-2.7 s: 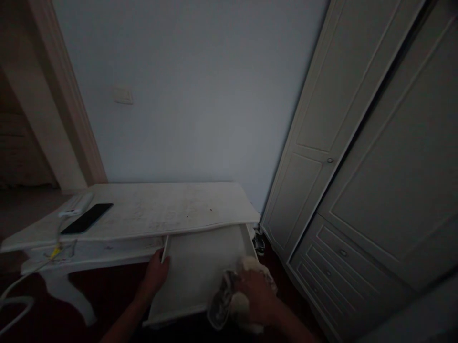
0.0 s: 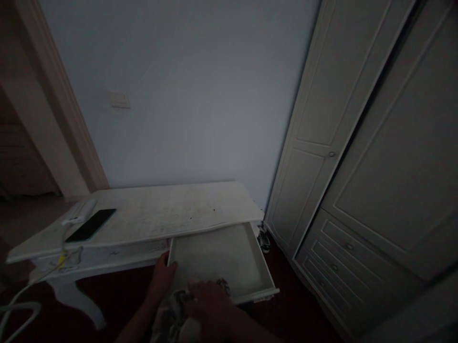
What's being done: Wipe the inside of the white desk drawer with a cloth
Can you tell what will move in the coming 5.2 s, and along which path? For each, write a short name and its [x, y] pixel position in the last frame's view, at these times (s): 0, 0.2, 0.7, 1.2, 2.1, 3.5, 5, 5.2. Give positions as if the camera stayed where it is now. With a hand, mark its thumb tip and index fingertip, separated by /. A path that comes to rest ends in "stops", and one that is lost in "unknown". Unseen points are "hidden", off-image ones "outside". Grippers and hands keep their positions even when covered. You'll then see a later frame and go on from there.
beige patterned cloth: [185, 310] [210, 306] [218, 255] [193, 278] [224, 269] [195, 254] [194, 261] [197, 281]
right hand: [186, 336]/[188, 313] [212, 320]/[210, 292] [209, 254]/[215, 248] [185, 297]/[185, 279] [226, 279]/[224, 278] [179, 267]/[178, 253] [179, 275]/[178, 263] [194, 299]/[188, 291]

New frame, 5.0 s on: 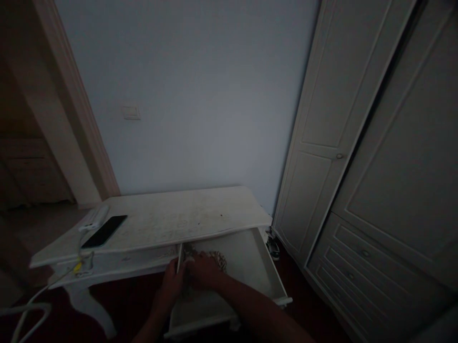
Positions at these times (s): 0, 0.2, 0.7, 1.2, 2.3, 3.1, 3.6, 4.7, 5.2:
beige patterned cloth: [203, 269] [206, 290] [238, 262] [218, 251] [234, 272] [219, 253] [204, 283] [222, 251] [204, 263]
right hand: [188, 283]/[187, 271] [204, 310]/[198, 301] [243, 263]/[236, 256] [211, 253]/[208, 245] [234, 283]/[229, 269] [206, 262]/[205, 246] [199, 308]/[192, 290] [217, 253]/[214, 244] [191, 276]/[187, 265]

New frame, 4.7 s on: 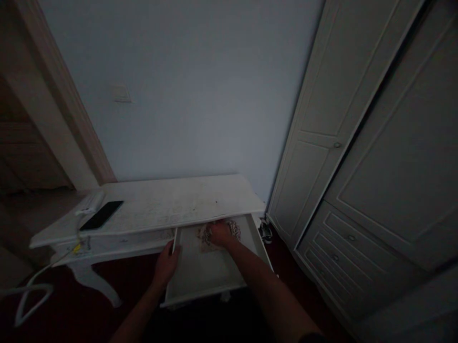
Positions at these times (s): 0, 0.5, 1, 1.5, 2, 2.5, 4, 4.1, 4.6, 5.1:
beige patterned cloth: [217, 234] [199, 245] [214, 249] [230, 253] [228, 233] [200, 245] [232, 239] [232, 237] [213, 235] [198, 249]
right hand: [211, 236]/[209, 229] [187, 257]/[183, 247] unknown

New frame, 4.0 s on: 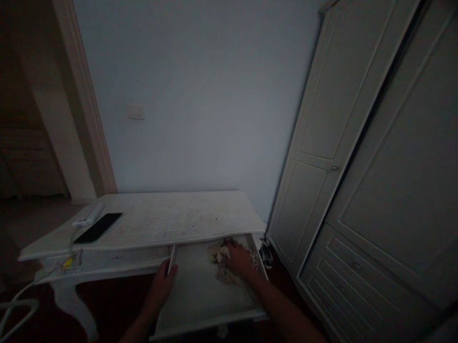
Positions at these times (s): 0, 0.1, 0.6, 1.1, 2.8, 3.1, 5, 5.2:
beige patterned cloth: [230, 260] [231, 258] [211, 255] [194, 271] [233, 258] [226, 252] [219, 255] [212, 262]
right hand: [226, 259]/[226, 245] [224, 254]/[225, 242] [200, 256]/[202, 242] [177, 286]/[178, 267] [225, 254]/[226, 243] [212, 253]/[212, 240] [207, 250]/[208, 239] [199, 262]/[202, 250]

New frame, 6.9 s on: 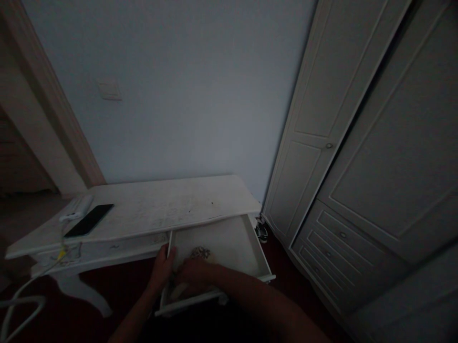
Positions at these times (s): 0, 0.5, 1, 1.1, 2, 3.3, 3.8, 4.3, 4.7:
beige patterned cloth: [193, 271] [224, 265] [231, 242] [229, 238] [194, 254] [229, 236] [209, 237] [197, 250] [193, 264]
right hand: [183, 291]/[177, 287] [221, 283]/[217, 271] [223, 239]/[226, 229] [219, 231]/[224, 224] [182, 278]/[178, 267] [218, 233]/[217, 226] [195, 235]/[197, 225] [177, 266]/[179, 253] [181, 287]/[177, 285]

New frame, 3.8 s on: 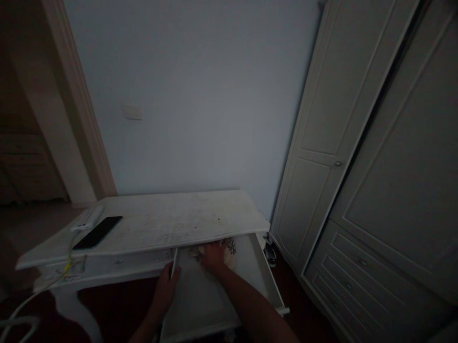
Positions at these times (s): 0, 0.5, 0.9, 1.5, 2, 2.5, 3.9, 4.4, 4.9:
beige patterned cloth: [213, 256] [200, 271] [196, 288] [210, 286] [233, 267] [213, 263] [237, 255] [203, 259] [203, 291]
right hand: [199, 254]/[202, 242] [178, 289]/[182, 273] [181, 315]/[177, 313] [202, 310]/[197, 300] [221, 268]/[223, 256] [196, 273]/[199, 258] [229, 256]/[228, 243] [186, 268]/[190, 251] [195, 316]/[187, 312]

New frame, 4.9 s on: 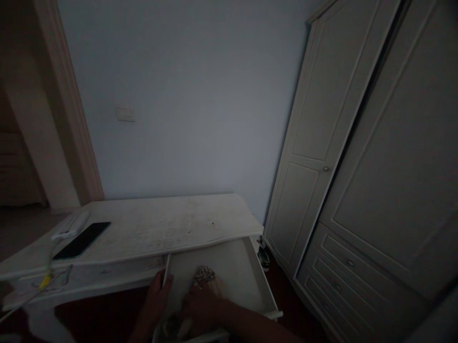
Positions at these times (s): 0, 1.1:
beige patterned cloth: [196, 299] [221, 288]
left hand: [170, 273]/[169, 271] [209, 321]/[217, 285]
right hand: [187, 326]/[179, 322] [220, 326]/[214, 291]

